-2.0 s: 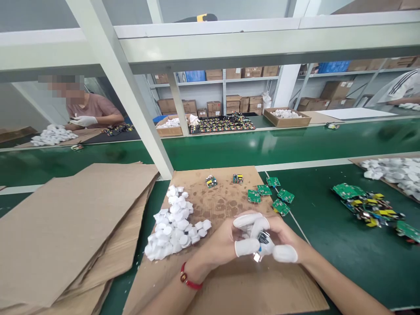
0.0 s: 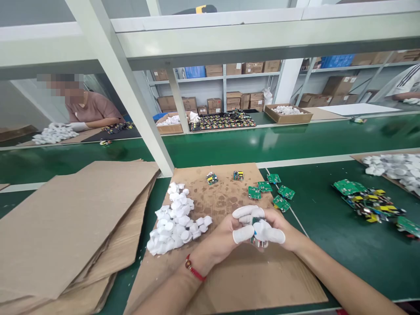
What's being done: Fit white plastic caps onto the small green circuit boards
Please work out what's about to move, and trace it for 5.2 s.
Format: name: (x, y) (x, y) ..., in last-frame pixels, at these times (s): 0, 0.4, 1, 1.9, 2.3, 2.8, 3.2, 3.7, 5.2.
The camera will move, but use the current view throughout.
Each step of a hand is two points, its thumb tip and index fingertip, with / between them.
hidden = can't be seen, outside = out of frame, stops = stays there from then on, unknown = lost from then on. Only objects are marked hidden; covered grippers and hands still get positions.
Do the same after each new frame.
green circuit board with white cap: hidden hidden (248, 235) hidden (221, 241) (227, 246) (236, 242) (239, 239) (234, 202)
left hand: (258, 231)/(267, 222) (256, 226)/(266, 229) (253, 218)/(259, 241) (264, 238)/(257, 244) (258, 247)/(257, 240) (265, 247)/(258, 252) (264, 252)/(255, 250) (262, 250)/(260, 241) (249, 221)/(251, 217)
right hand: (259, 239)/(241, 225) (260, 238)/(239, 222) (252, 240)/(242, 214) (259, 256)/(242, 224) (255, 260)/(238, 226) (260, 269)/(240, 235) (257, 267)/(237, 234) (256, 270)/(235, 230) (253, 203)/(253, 191)

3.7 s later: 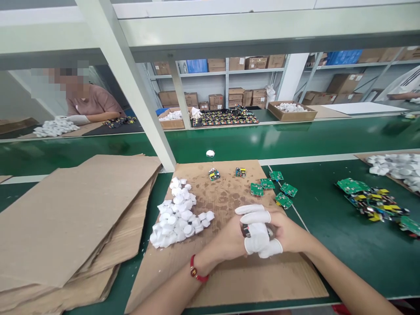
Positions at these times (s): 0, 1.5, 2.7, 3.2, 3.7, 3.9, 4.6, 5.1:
green circuit board with white cap: (256, 231) (243, 196) (249, 149) stops
green circuit board with yellow parts: (214, 175) (214, 175) (212, 185) (226, 202) (246, 226) (256, 237) (251, 228) (248, 223)
white cap: hidden hidden hidden (206, 220) (205, 217) (219, 191) (243, 204) (258, 203)
small white cap: hidden hidden (218, 191) (214, 176) stops
white cap: hidden hidden hidden (199, 219) (203, 211) (218, 186) (230, 196) (230, 196)
white cap: hidden hidden hidden (202, 227) (204, 220) (222, 195) (241, 205) hidden
left hand: (265, 245)/(264, 237) (252, 216)/(253, 213) (253, 233)/(248, 230) (240, 222)/(239, 219) (259, 245)/(259, 236) (253, 239)/(251, 234) (248, 233)/(246, 229) (244, 227)/(248, 221)
right hand: (259, 264)/(238, 225) (257, 199)/(256, 187) (217, 190)/(207, 188) (213, 221)/(201, 214) (208, 212)/(210, 216) (220, 188)/(218, 188) (243, 202)/(240, 203) (260, 211)/(246, 210)

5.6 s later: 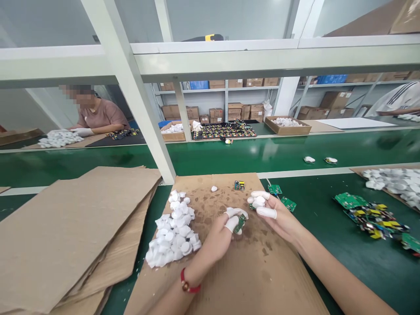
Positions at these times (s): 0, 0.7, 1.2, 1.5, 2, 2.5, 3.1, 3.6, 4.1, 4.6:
green circuit board with yellow parts: (240, 224) (240, 220) (238, 218) (237, 216) (231, 219) (236, 220) (231, 218) (231, 212) (238, 217) (242, 221)
white cap: (259, 203) (259, 204) (258, 208) (257, 208) (258, 207) (258, 206) (256, 207) (255, 206) (252, 214) (258, 206)
left hand: (237, 216)/(246, 217) (238, 215)/(246, 214) (232, 212)/(243, 212) (231, 209)/(243, 211) (236, 229)/(238, 208) (247, 231)/(239, 212) (241, 230)/(235, 206) (243, 220)/(234, 203) (247, 228)/(241, 206) (242, 219)/(246, 216)
right hand: (256, 210)/(252, 197) (256, 203)/(253, 198) (256, 202)/(245, 201) (251, 207)/(245, 200) (252, 205)/(247, 202) (251, 208)/(250, 199) (250, 207)/(246, 201) (250, 205)/(243, 197) (251, 221)/(246, 208) (261, 210)/(259, 202)

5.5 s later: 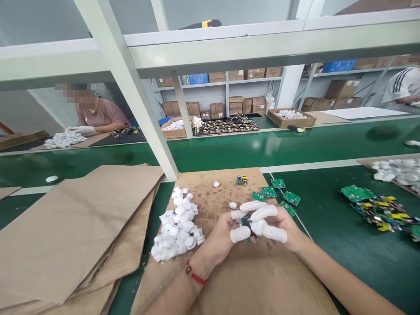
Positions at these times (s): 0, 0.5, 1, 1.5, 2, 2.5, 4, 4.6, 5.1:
green circuit board with yellow parts: (249, 227) (252, 229) (261, 247) (257, 236) (257, 229) (256, 238) (261, 238) (260, 232) (260, 238)
white cap: (258, 227) (259, 227) (271, 254) (265, 237) (263, 230) (262, 242) (265, 242) (264, 232) (267, 242)
left hand: (256, 233)/(260, 224) (255, 235)/(261, 225) (268, 274)/(273, 253) (267, 248)/(265, 240) (263, 233)/(268, 235) (262, 246)/(268, 241) (264, 250)/(261, 227) (262, 232)/(263, 225) (263, 255)/(270, 235)
right hand: (262, 230)/(255, 219) (258, 230)/(246, 210) (272, 262)/(251, 250) (258, 248)/(243, 238) (257, 242)/(237, 224) (269, 233)/(243, 238) (256, 254)/(253, 247) (251, 251)/(249, 243) (278, 213)/(243, 214)

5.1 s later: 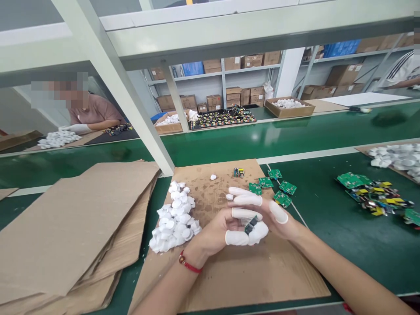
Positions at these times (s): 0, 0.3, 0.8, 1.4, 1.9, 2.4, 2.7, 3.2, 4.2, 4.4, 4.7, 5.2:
green circuit board with yellow parts: (253, 228) (250, 231) (251, 231) (251, 226) (251, 225) (249, 224) (246, 223) (249, 225) (251, 223) (250, 222) (251, 226) (253, 225)
white cap: (259, 232) (255, 237) (254, 235) (253, 225) (253, 222) (251, 219) (247, 217) (251, 223) (253, 220) (252, 217) (254, 226) (256, 228)
left hand: (255, 244)/(263, 225) (249, 246)/(261, 235) (248, 233)/(253, 245) (248, 218)/(253, 233) (246, 216)/(253, 221) (241, 211)/(254, 219) (236, 211)/(254, 212) (245, 217)/(259, 216) (246, 213)/(259, 218) (244, 211)/(257, 211) (248, 223)/(259, 222) (257, 224)/(259, 232)
right hand: (270, 203)/(236, 205) (264, 228)/(239, 224) (265, 229)/(247, 231) (255, 216)/(241, 230) (255, 217)/(234, 220) (261, 219)/(230, 209) (255, 222)/(233, 211) (258, 221)/(233, 216) (251, 236)/(236, 219) (255, 234)/(239, 217) (265, 244)/(238, 223) (256, 218)/(245, 227)

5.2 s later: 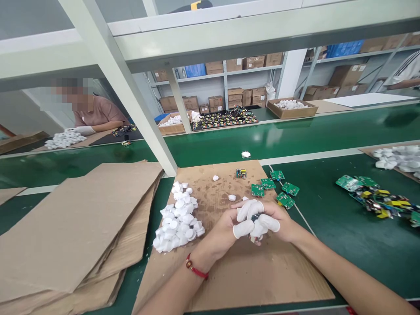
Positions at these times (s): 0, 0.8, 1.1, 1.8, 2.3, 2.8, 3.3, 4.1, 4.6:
green circuit board with yellow parts: (257, 226) (243, 220) (246, 225) (247, 229) (248, 228) (247, 225) (246, 227) stops
white cap: (259, 228) (245, 218) (249, 224) (251, 228) (252, 227) (250, 224) (249, 226) (249, 226) (251, 230)
left hand: (260, 225)/(262, 232) (231, 194)/(257, 213) (247, 213)/(257, 237) (266, 240)/(272, 224) (262, 225)/(267, 231) (259, 223)/(264, 236) (271, 239)/(268, 222) (268, 234)/(267, 223) (257, 221)/(264, 222)
right hand: (259, 219)/(248, 227) (245, 238)/(230, 204) (246, 240)/(233, 213) (246, 243)/(231, 219) (248, 241)/(232, 219) (249, 243)/(230, 212) (246, 239)/(229, 217) (247, 236)/(233, 226) (249, 235)/(230, 218)

